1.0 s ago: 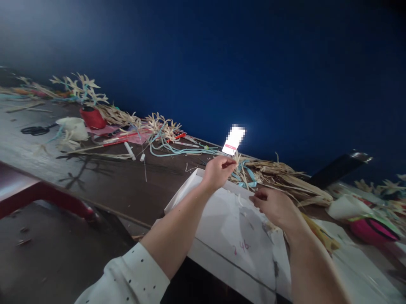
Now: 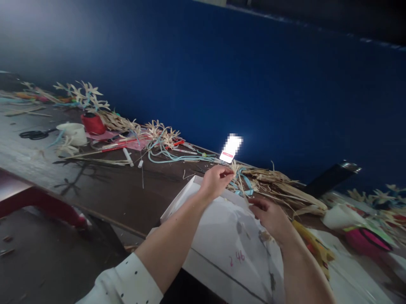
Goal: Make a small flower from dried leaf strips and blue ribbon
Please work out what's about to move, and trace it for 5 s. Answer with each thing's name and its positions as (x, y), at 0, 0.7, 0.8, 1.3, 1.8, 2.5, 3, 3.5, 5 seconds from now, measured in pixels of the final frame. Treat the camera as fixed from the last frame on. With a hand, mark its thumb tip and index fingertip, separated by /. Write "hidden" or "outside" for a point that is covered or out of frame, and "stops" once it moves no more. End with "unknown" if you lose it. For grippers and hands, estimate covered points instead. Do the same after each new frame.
small dried leaf flower: (235, 171) (237, 174) (238, 174) (241, 179) (242, 180) (242, 179) stops
short dried leaf strip: hidden (244, 182) (244, 181) (244, 184) (245, 185) (245, 184) (245, 184) (244, 183) (264, 182)
left hand: (235, 175)/(234, 174) (238, 179)/(234, 178) (238, 179)/(234, 178) (242, 184)/(237, 183) (241, 186)/(239, 183) (241, 183)/(237, 181) (244, 183)/(239, 181) (246, 183)/(241, 180) (242, 181)/(237, 181)
right hand: (250, 206)/(247, 202) (248, 182)/(250, 181) (247, 180)/(250, 180) (245, 186)/(246, 184) (241, 185)/(242, 184) (244, 185)/(241, 183) (249, 185)/(246, 182) (248, 184)/(245, 183) (269, 182)/(270, 178)

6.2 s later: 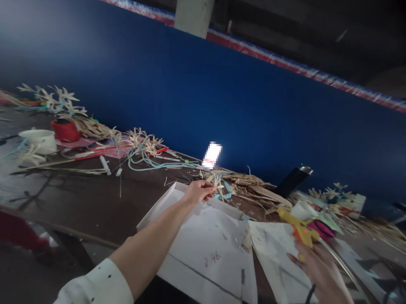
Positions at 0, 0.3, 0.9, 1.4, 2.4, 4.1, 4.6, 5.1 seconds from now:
yellow hot glue gun: (301, 230) (300, 189) (265, 162) (231, 182) (228, 187) (273, 196) (282, 237) (278, 237)
small dried leaf flower: (217, 183) (216, 184) (215, 183) (206, 176) (203, 175) (204, 174) stops
short dried leaf strip: (266, 203) (276, 209) hidden hidden hidden hidden hidden (269, 211)
left hand: (217, 188)/(215, 188) (216, 188)/(214, 187) (214, 185)/(213, 185) (204, 176)/(203, 177) (204, 175)/(203, 176) (205, 176)/(204, 176) (207, 178)/(206, 179) (208, 178)/(207, 179)
right hand: (293, 238)/(298, 236) (289, 205)/(292, 201) (260, 174)/(255, 174) (223, 194)/(222, 193) (221, 196)/(223, 207) (259, 203)/(265, 208) (278, 238)/(279, 238) (279, 213)/(279, 212)

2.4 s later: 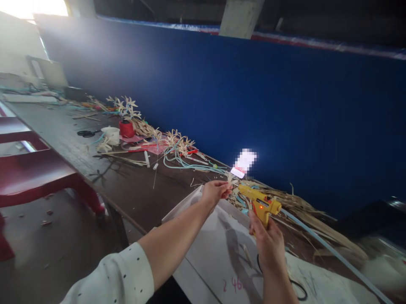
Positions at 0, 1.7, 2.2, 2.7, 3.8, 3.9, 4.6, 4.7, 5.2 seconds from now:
yellow hot glue gun: (261, 203) (334, 233) (345, 299) (338, 297) stops
small dried leaf flower: (232, 183) (233, 183) (236, 184) (236, 185) (243, 188) (244, 188) (246, 192) stops
short dried leaf strip: hidden hidden hidden (324, 252) (247, 191) (247, 191) hidden hidden hidden
left hand: (232, 183)/(231, 184) (233, 184)/(232, 185) (236, 187)/(234, 188) (237, 188)/(236, 189) (242, 192)/(240, 191) (243, 193)/(241, 193) (246, 196)/(244, 196) stops
right hand: (251, 212)/(252, 226) (308, 236)/(316, 246) (337, 298)/(338, 298) (344, 261)/(343, 260) (246, 194)/(245, 195) (246, 194)/(246, 195) (249, 196)/(249, 198) stops

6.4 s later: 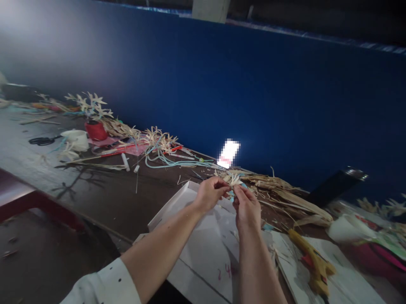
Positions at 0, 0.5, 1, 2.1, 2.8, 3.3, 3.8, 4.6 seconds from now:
small dried leaf flower: (233, 182) (233, 182) (233, 183) (233, 181) (235, 185) (239, 190) stops
left hand: (231, 188)/(228, 187) (231, 187)/(227, 186) (232, 187)/(228, 185) (230, 187)/(230, 185) (231, 188)/(232, 187) (234, 193)/(236, 193) (232, 192)/(234, 191) (230, 191)/(232, 190)
right hand: (236, 185)/(235, 186) (236, 185)/(236, 186) (236, 186)/(236, 188) (238, 187)/(239, 184) (242, 187)/(242, 181) (244, 189)/(243, 187) stops

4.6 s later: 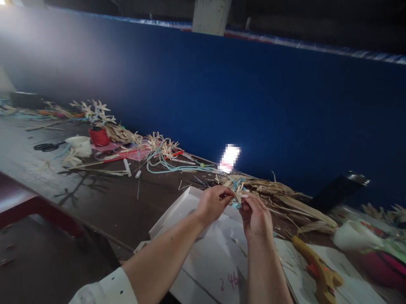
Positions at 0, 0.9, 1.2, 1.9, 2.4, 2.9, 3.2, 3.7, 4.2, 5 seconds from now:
left hand: (232, 197)/(234, 196) (229, 193)/(232, 191) (229, 193)/(232, 191) (231, 196)/(234, 195) (227, 195)/(231, 193) (227, 196)/(229, 193) (230, 195)/(232, 188) (232, 193)/(237, 190) (230, 193)/(234, 194) (231, 195)/(237, 195)
right hand: (245, 195)/(243, 192) (236, 193)/(245, 182) (235, 192)/(245, 182) (237, 191)/(247, 182) (234, 193)/(244, 181) (235, 192)/(247, 181) (237, 192)/(248, 182) (239, 192)/(251, 181) (237, 193)/(249, 181) (237, 192)/(238, 194)

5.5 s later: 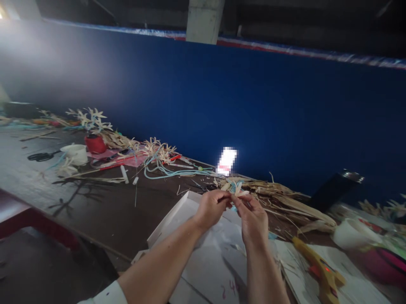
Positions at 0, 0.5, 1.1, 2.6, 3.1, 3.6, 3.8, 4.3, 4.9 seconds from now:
small dried leaf flower: (239, 193) (238, 193) (229, 197) stops
left hand: (228, 200)/(235, 200) (222, 188)/(224, 186) (229, 189)/(226, 191) (226, 193)/(225, 193) (227, 194)/(226, 196) (227, 194)/(227, 196) (228, 194)/(228, 197) (226, 193)/(227, 196) (224, 194)/(224, 197)
right hand: (235, 196)/(237, 196) (237, 196)/(239, 197) (230, 200)/(230, 199) (226, 202)/(226, 200) (225, 203)/(226, 202) (225, 202)/(227, 203) (226, 202)/(229, 198) (225, 202)/(229, 191) (227, 203)/(228, 183)

